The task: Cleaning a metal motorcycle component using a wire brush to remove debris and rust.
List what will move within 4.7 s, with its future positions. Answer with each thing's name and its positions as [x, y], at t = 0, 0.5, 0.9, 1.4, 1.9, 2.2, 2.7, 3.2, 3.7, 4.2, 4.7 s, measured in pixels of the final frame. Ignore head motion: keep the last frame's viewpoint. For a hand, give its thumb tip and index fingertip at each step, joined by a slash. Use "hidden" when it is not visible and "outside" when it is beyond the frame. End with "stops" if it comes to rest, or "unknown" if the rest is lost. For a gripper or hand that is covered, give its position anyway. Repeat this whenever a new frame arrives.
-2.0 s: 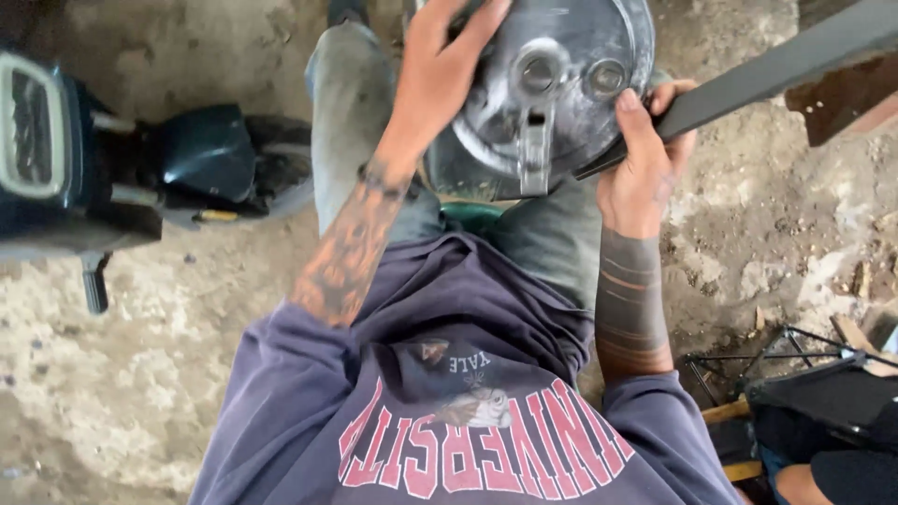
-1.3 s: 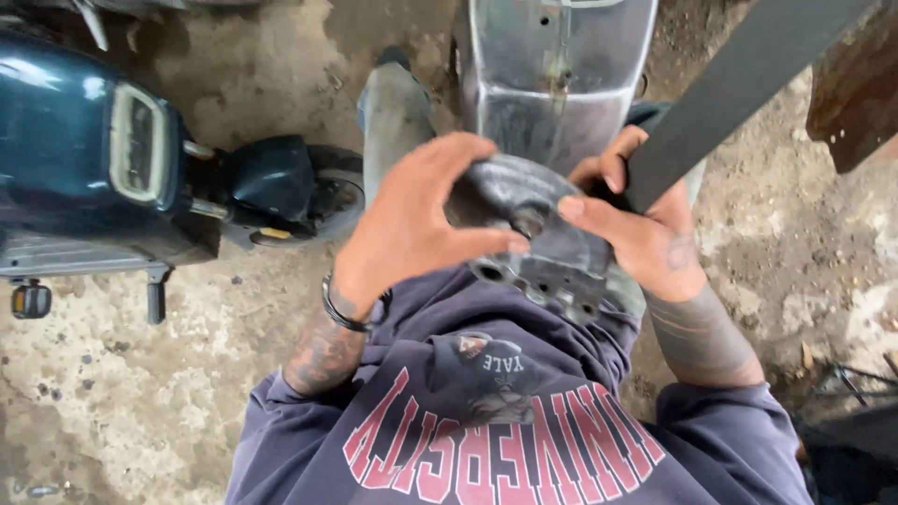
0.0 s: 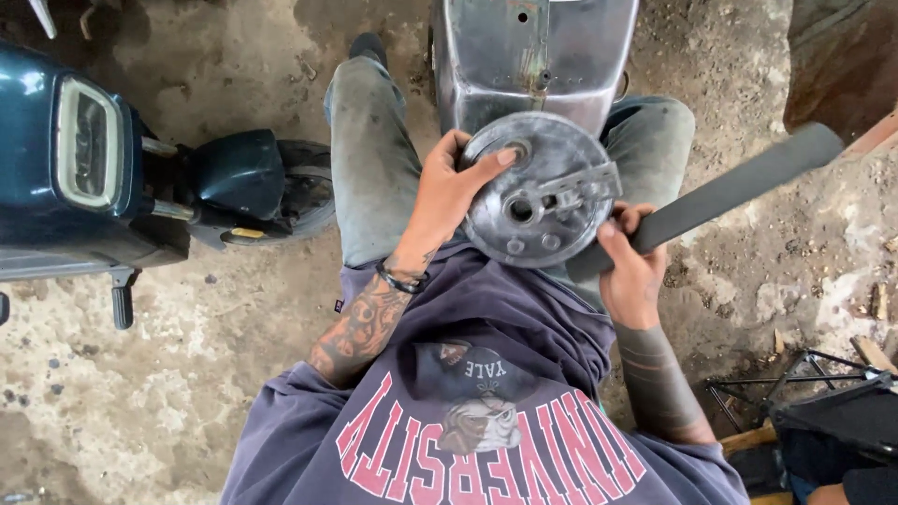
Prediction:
round metal brake plate: [535, 189] [567, 118] [585, 115] [572, 18] outside outside [550, 87] stops
long flat dark metal file: [706, 201] [769, 141] [756, 133] outside outside outside [755, 82] [718, 96] [714, 91] [681, 172] [645, 185]
left hand: [508, 154]/[485, 163] [514, 98]/[509, 80] [530, 101]/[536, 72] outside outside outside [487, 51]/[489, 14] [491, 40]/[485, 18] [494, 38]/[482, 18] [501, 96]/[456, 47] [511, 173]/[490, 125]
right hand: [601, 224]/[630, 234] [653, 157]/[688, 165] [668, 147]/[688, 155] [683, 42]/[713, 41] [645, 21]/[668, 19] [674, 20]/[700, 17] [633, 139]/[672, 133] [623, 136]/[652, 133] [622, 139]/[647, 133] [686, 193]/[643, 210] [609, 214]/[621, 198]

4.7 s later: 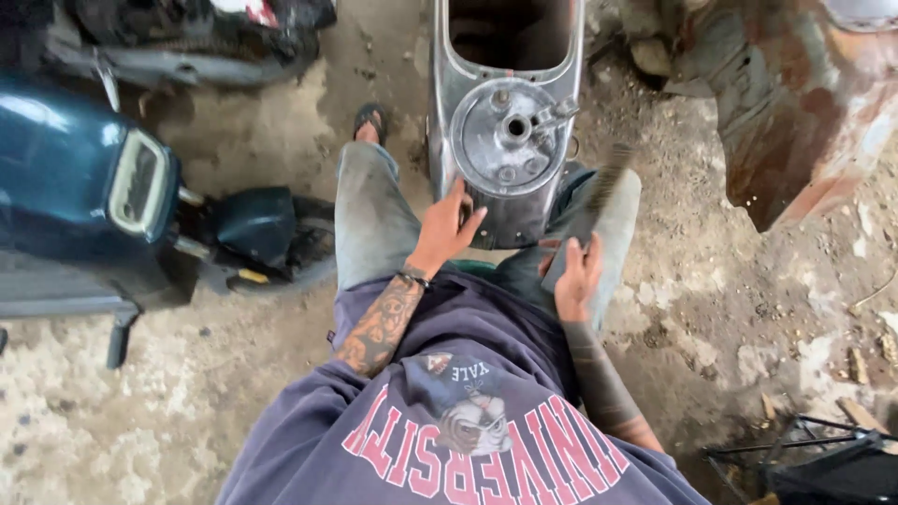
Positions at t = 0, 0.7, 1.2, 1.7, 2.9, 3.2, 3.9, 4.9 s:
long flat dark metal file: [589, 213] [547, 215] [548, 220] [541, 224] [560, 211] [562, 210] [537, 222] [517, 232]
left hand: [482, 209]/[463, 173] [479, 217]/[469, 185] stops
right hand: [564, 237]/[574, 227] [543, 259]/[563, 225] [548, 264]/[563, 231] [540, 265]/[552, 236] [553, 253]/[567, 225] [551, 252]/[567, 223] [539, 261]/[548, 237] [529, 267]/[529, 243]

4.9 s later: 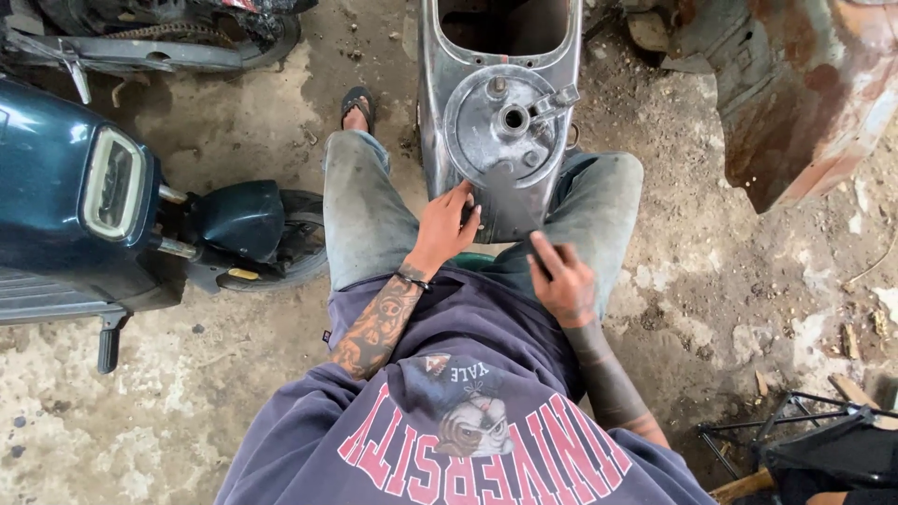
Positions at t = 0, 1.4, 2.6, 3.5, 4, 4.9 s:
long flat dark metal file: [519, 220] [532, 210] [515, 216] [522, 217] [557, 195] [544, 200]
left hand: [474, 205]/[473, 174] [450, 180]/[426, 175] [452, 179]/[421, 182] stops
right hand: [530, 257]/[532, 232] [535, 249]/[544, 224] [525, 256]/[526, 231] [529, 254]/[534, 229] [549, 242]/[562, 213] [540, 243]/[553, 215]

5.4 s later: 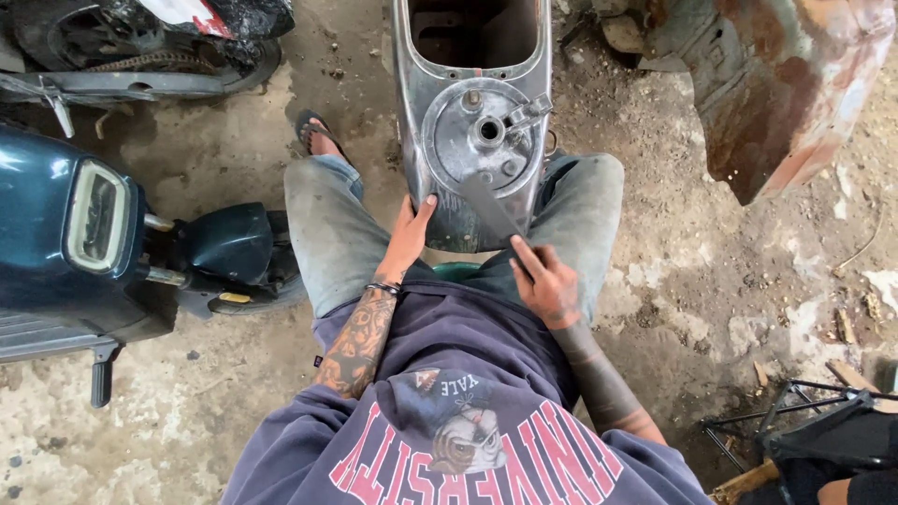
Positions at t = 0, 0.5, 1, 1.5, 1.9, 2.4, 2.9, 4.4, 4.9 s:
long flat dark metal file: [497, 222] [530, 208] [495, 221] [500, 217] [500, 217] [504, 215] [498, 233] [506, 216] [515, 215]
right hand: [514, 260]/[513, 235] [530, 251]/[543, 223] [514, 259]/[511, 232] [515, 255]/[514, 227] [514, 254]/[514, 225] [517, 254]/[519, 225] [516, 266]/[522, 237] [516, 256]/[529, 229] [520, 252]/[535, 224]

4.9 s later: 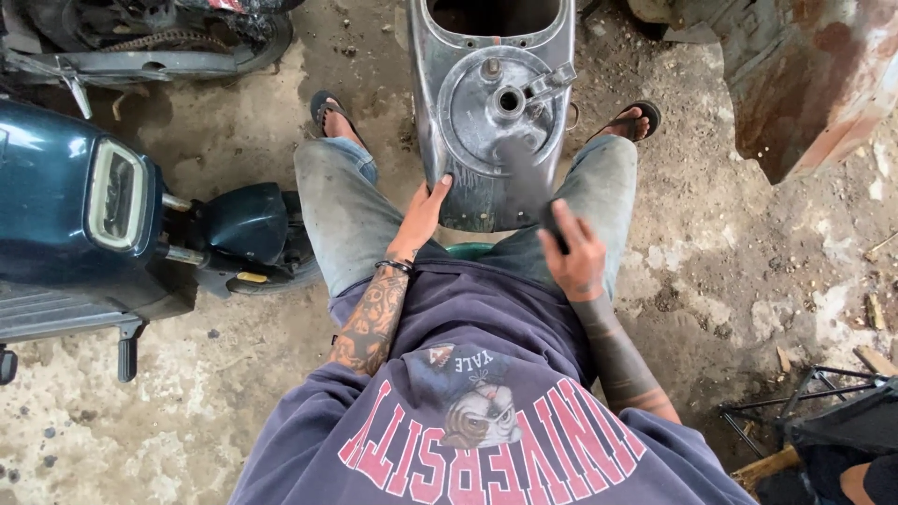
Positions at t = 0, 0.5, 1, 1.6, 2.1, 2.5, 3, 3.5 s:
long flat dark metal file: [535, 192] [540, 186] [511, 203] [515, 200] [547, 183] [523, 197] [548, 182] [518, 193]
right hand: [539, 231]/[555, 202] [547, 226]/[562, 199] [525, 238]/[536, 211] [529, 238]/[539, 210] [549, 224]/[567, 195] [531, 235]/[544, 206] [550, 222]/[568, 194] [530, 236]/[544, 205]

